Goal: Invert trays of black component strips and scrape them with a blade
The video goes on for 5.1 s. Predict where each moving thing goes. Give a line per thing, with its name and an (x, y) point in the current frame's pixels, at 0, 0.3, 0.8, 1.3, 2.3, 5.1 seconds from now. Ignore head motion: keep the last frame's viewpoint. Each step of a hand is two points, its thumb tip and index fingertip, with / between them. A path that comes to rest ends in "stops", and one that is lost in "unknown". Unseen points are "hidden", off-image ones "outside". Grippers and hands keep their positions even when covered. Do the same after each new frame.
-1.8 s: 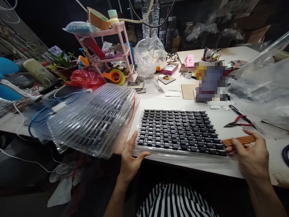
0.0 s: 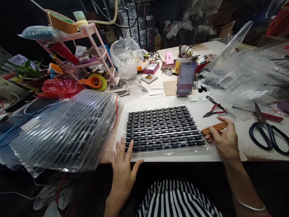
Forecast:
clear ribbed plastic tray: (70, 128) (70, 128) (70, 128) (70, 128) (70, 128) (143, 128)
left hand: (140, 157)/(134, 141) (159, 159)/(157, 141) (163, 158)/(160, 141) (163, 158)/(162, 141) (182, 162)/(184, 148) (105, 145)/(99, 134)
right hand: (207, 126)/(217, 117) (208, 126)/(218, 116) (211, 126)/(220, 117) (217, 128)/(233, 117) (215, 129)/(224, 118) (213, 121)/(202, 108)

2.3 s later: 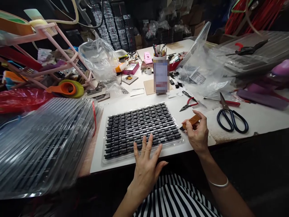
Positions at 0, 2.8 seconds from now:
clear ribbed plastic tray: (38, 143) (124, 132)
left hand: (162, 158)/(162, 144) (76, 159)/(71, 147)
right hand: (187, 122)/(194, 111) (180, 116)/(173, 105)

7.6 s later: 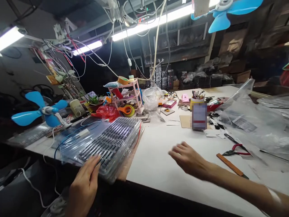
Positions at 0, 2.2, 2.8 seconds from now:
tray of black component strips: (111, 142) (179, 163) (182, 165)
right hand: (176, 157)/(169, 158) (213, 155)/(216, 160) (216, 163)/(218, 156)

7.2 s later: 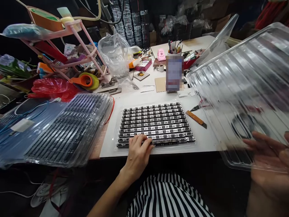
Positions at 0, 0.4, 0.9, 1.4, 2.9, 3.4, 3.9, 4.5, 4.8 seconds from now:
tray of black component strips: (154, 125) (154, 126) (153, 125) (153, 125) (155, 126) (156, 128) (151, 128) (153, 139) (150, 154)
clear ribbed plastic tray: (247, 96) (254, 96) (258, 95) (259, 96) hidden (159, 125) (151, 126) (153, 138) (150, 153)
left hand: (152, 145)/(154, 141) (176, 163)/(179, 151) (181, 160)/(185, 150) (184, 159)/(187, 147) (139, 161)/(144, 152) (97, 137)/(104, 131) (119, 132)/(119, 122) (112, 154)/(119, 140) (105, 160)/(109, 149)
right hand: (280, 155)/(285, 132) (284, 156)/outside outside outside unknown

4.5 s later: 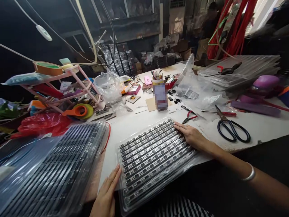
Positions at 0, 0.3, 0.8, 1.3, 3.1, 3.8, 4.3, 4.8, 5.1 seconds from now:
orange utility knife: (190, 132) (190, 132) hidden hidden (190, 130) (184, 121) (186, 122) (187, 123) (187, 125)
tray of black component strips: (154, 160) (154, 179) (143, 158) (153, 151) (155, 150) (150, 152) (149, 153) (149, 151) (150, 151)
clear ribbed plastic tray: (154, 159) (154, 177) (143, 161) hidden hidden hidden hidden hidden hidden
clear ribbed plastic tray: hidden hidden hidden (153, 147) (63, 163) stops
left hand: (113, 189)/(120, 169) (104, 199)/(109, 183) (90, 174)/(96, 166) (115, 147)/(114, 155) (72, 165)/(73, 155) (124, 145)/(118, 135) (122, 142)/(116, 134) (120, 162)/(113, 148) (130, 171)/(119, 151)
right hand: (186, 133)/(172, 126) (199, 159)/(180, 149) (187, 137)/(182, 133) (172, 130)/(180, 136) (188, 131)/(190, 129) (184, 126)/(185, 122) (187, 125)/(183, 122) stops

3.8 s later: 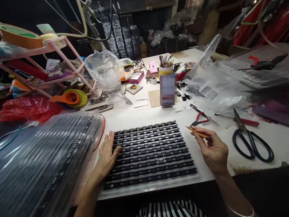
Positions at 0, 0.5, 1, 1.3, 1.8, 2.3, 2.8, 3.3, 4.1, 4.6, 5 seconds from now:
orange utility knife: (198, 131) (199, 133) (199, 135) (198, 136) (199, 138) (201, 142) stops
tray of black component strips: (148, 154) (147, 156) (147, 154) (148, 153) (148, 152) (148, 151) (152, 148) stops
left hand: (119, 145)/(113, 132) (116, 143)/(110, 131) (113, 167)/(106, 149) (123, 178)/(112, 155) (130, 183)/(119, 159) (123, 183)/(107, 161) (125, 182)/(106, 163) (126, 184)/(108, 163) (126, 183)/(97, 164) (127, 183)/(95, 168) (127, 183)/(96, 167)
right hand: (195, 135)/(196, 131) (199, 135)/(195, 130) (200, 135)/(196, 131) (198, 135)/(195, 131) (197, 135)/(196, 129) (200, 139)/(199, 135) (199, 140)/(200, 135) (196, 140)/(199, 134) stops

